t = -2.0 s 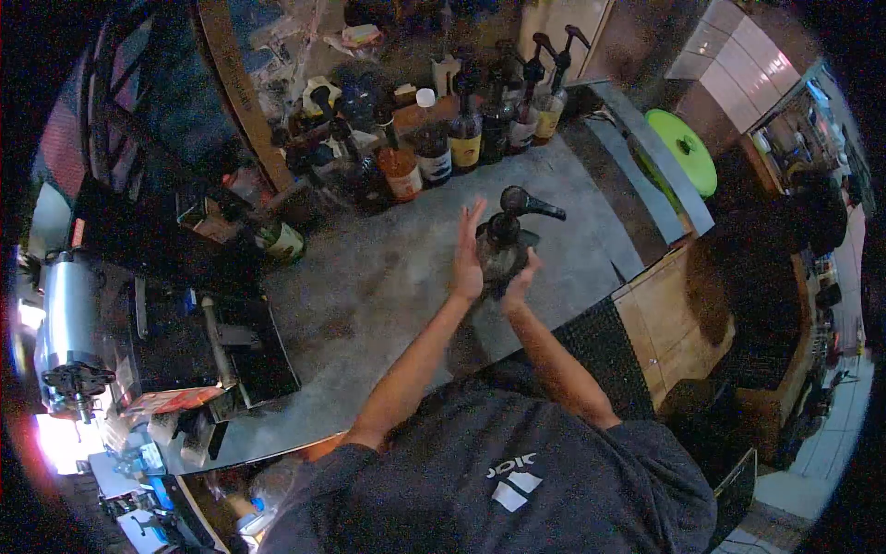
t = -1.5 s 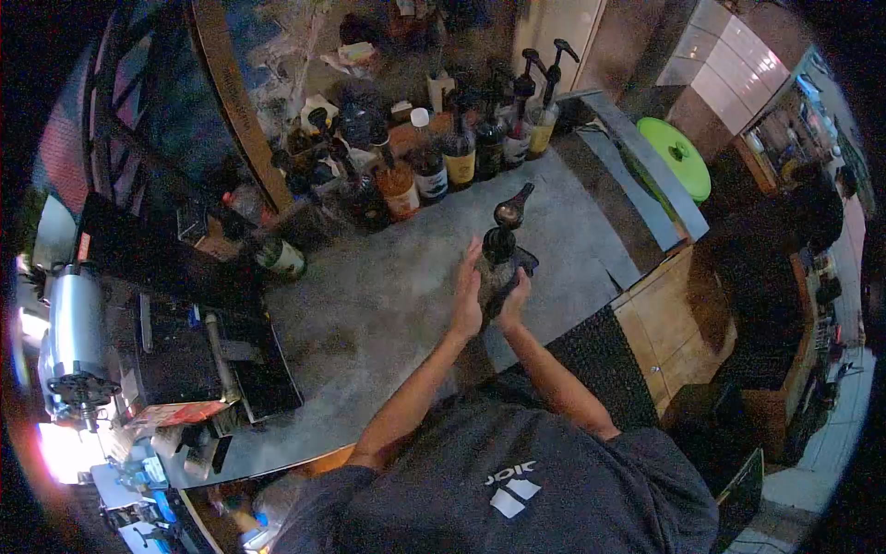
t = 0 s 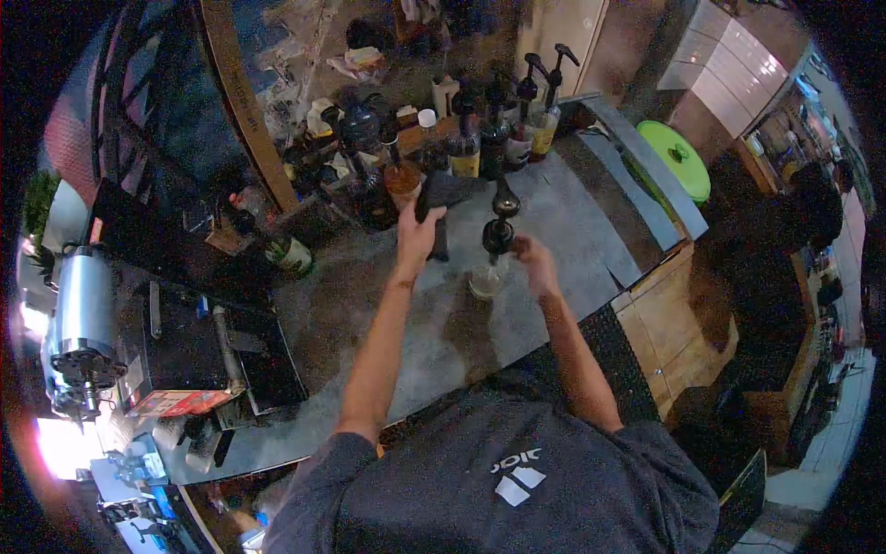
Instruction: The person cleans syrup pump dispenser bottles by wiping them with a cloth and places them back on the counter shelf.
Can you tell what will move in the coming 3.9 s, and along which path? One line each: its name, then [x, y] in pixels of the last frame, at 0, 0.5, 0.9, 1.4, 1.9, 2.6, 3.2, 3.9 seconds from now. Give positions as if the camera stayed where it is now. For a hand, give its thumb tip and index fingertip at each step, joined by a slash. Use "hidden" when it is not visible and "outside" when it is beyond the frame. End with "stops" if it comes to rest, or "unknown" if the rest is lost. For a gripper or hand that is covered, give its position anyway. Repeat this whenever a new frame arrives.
clear glass syrup bottle with black pump: [491, 256] [492, 263] [491, 259] [486, 260] [479, 256] [468, 261] [475, 257] [482, 260]
dark cleaning cloth: [442, 204] [466, 271] [474, 269] [483, 273] [480, 267] [471, 273] [476, 269] [480, 274]
left hand: [445, 209]/[433, 201] [443, 267]/[443, 250] [473, 286]/[474, 237] [491, 279]/[466, 236] [486, 270]/[466, 243] [482, 282]/[465, 246] [488, 281]/[470, 245] [499, 279]/[480, 246]
right hand: [522, 245]/[510, 233] [486, 292]/[496, 251] [483, 293]/[497, 248] [483, 290]/[492, 254] [472, 295]/[482, 261] [469, 300]/[478, 274] [470, 303]/[478, 269] [476, 308]/[494, 265]

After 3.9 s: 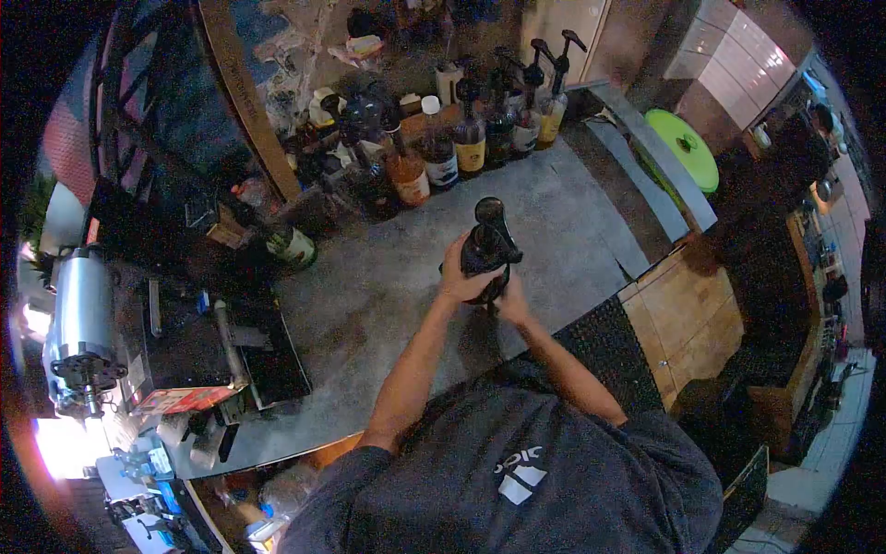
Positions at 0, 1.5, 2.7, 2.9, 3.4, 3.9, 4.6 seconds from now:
clear glass syrup bottle with black pump: [487, 251] [502, 255] stops
dark cleaning cloth: [486, 265] [501, 266] [437, 312] [437, 312] [437, 312] [437, 312] [457, 301]
left hand: [505, 270]/[486, 237] [512, 275]/[485, 232] [413, 322]/[413, 268] outside/[434, 519] [347, 517]/[380, 489] outside/[446, 519] [470, 319]/[458, 298]

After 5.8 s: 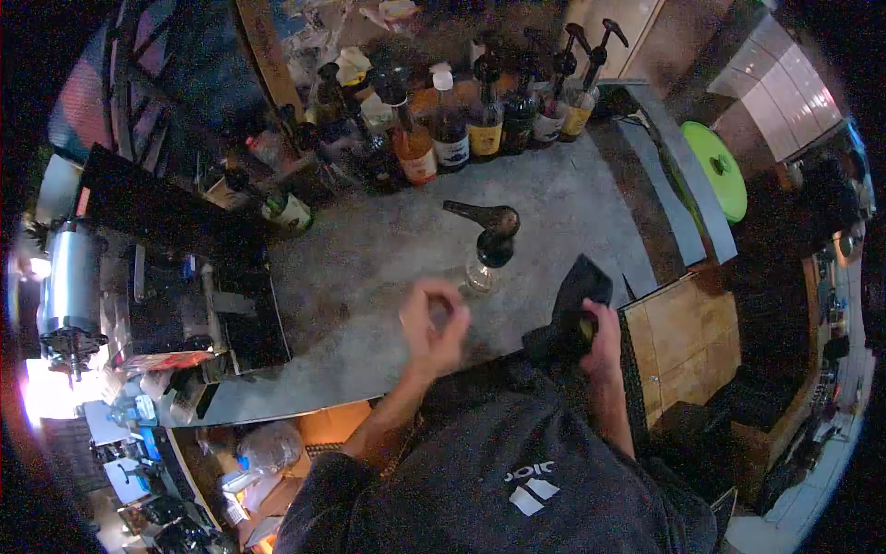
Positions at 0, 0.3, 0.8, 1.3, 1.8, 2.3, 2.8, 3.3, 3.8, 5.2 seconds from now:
clear glass syrup bottle with black pump: [490, 259] [490, 259] [485, 256] [485, 257] [506, 254] [500, 256] [502, 249] [504, 247] [520, 244] [543, 239]
dark cleaning cloth: [570, 316] [576, 256] [555, 261] [573, 300] [579, 240] [549, 267] [576, 276] [567, 257] [569, 259] [586, 260]
left hand: [465, 308]/[458, 297] [432, 239]/[456, 233] [463, 245]/[447, 229] [469, 252]/[467, 240] [460, 224]/[508, 209] [463, 237]/[492, 223] [494, 237]/[495, 229] [478, 238]/[486, 220] [505, 240]/[506, 215] [558, 252]/[540, 218]
right hand: [591, 303]/[586, 299] [569, 253]/[568, 238] [539, 275]/[522, 222] [565, 308]/[545, 267] [568, 247]/[561, 208] [544, 285]/[533, 228] [568, 290]/[555, 249] [559, 270]/[548, 226] [563, 272]/[555, 217] [585, 264]/[580, 224]

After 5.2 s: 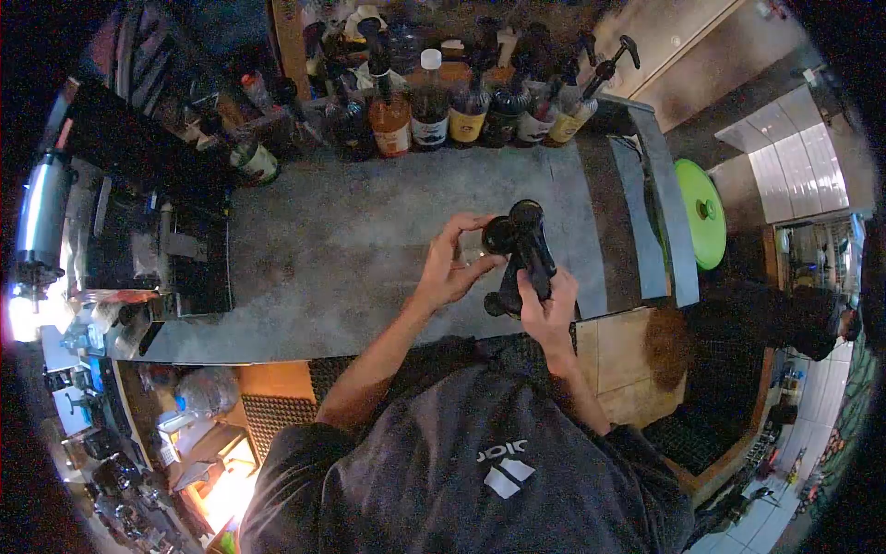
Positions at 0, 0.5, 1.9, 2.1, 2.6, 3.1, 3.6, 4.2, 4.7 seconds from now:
clear glass syrup bottle with black pump: [489, 242] [481, 236] [438, 228] [442, 229] [436, 229] [446, 237] [440, 244] [438, 251] [434, 241]
dark cleaning cloth: [521, 277] [527, 276] [474, 293] [475, 275] [457, 293] [431, 297] [441, 293] [422, 309] [489, 288]
left hand: [501, 259]/[489, 221] [501, 250]/[480, 206] [449, 244]/[445, 198] [451, 246]/[453, 198] [449, 249]/[443, 204] [444, 255]/[441, 216] [445, 266]/[443, 217] [451, 265]/[432, 235] [431, 237]/[443, 207]
right hand: [524, 279]/[529, 237] [526, 277]/[529, 233] [484, 292]/[492, 257] [479, 272]/[492, 231] [457, 293]/[469, 251] [434, 298]/[439, 259] [444, 296]/[468, 253] [419, 315]/[440, 279] [496, 277]/[497, 242]

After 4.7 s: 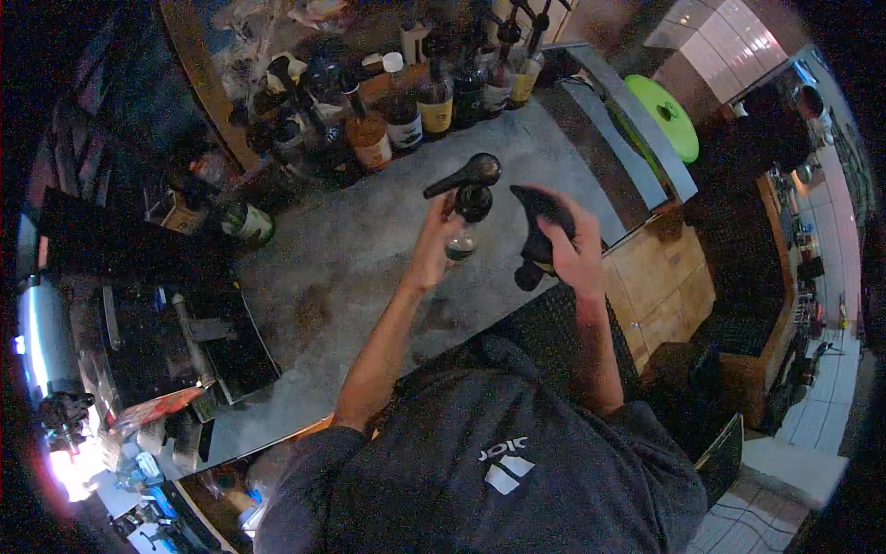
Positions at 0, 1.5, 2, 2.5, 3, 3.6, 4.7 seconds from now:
clear glass syrup bottle with black pump: [467, 217] [473, 211] [467, 224] [471, 223] [434, 223] [363, 235] [261, 210]
dark cleaning cloth: [543, 231] [557, 229] [485, 245] [496, 240] [544, 232] [508, 240] [492, 244]
left hand: [465, 214]/[461, 186] [459, 212]/[462, 188] [480, 236]/[479, 207] [472, 245]/[468, 208] [441, 229]/[432, 213] [397, 245]/[346, 249] [287, 230]/[260, 237]
right hand: [545, 219]/[533, 188] [556, 225]/[556, 180] [499, 261]/[467, 201] [514, 244]/[483, 185] [539, 209]/[539, 193] [489, 239]/[490, 216] [479, 232]/[489, 208]

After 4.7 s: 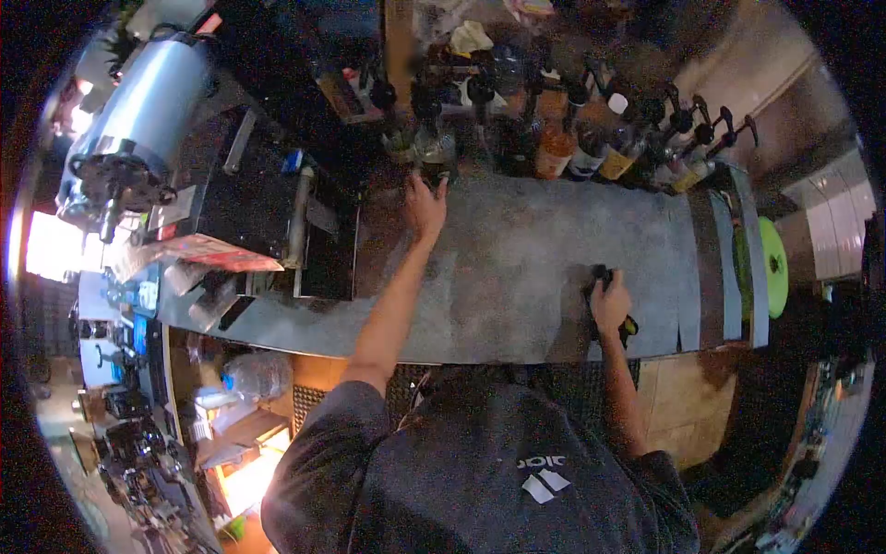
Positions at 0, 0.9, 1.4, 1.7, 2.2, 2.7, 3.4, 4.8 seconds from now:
clear glass syrup bottle with black pump: [432, 147] [448, 131] stops
dark cleaning cloth: [604, 296] [600, 291] [598, 294] [597, 294] [596, 293] [639, 304] [715, 290] [684, 309]
green syrup bottle with black pump: [396, 138] [396, 138] [397, 138] [403, 145] [436, 210] [630, 263] [661, 272] [707, 288]
left hand: [444, 179]/[413, 169] [449, 166]/[426, 155] [414, 136]/[375, 129] [410, 123]/[378, 115] [444, 196]/[417, 184] [645, 277]/[627, 245] [672, 282]/[662, 249] [713, 294]/[716, 287]
right hand: [599, 281]/[618, 266] [597, 278]/[614, 271] [594, 278]/[613, 271] [596, 277]/[614, 269] [594, 280]/[612, 271] [659, 288]/[646, 282] [743, 284]/[728, 269] [706, 298]/[692, 279]

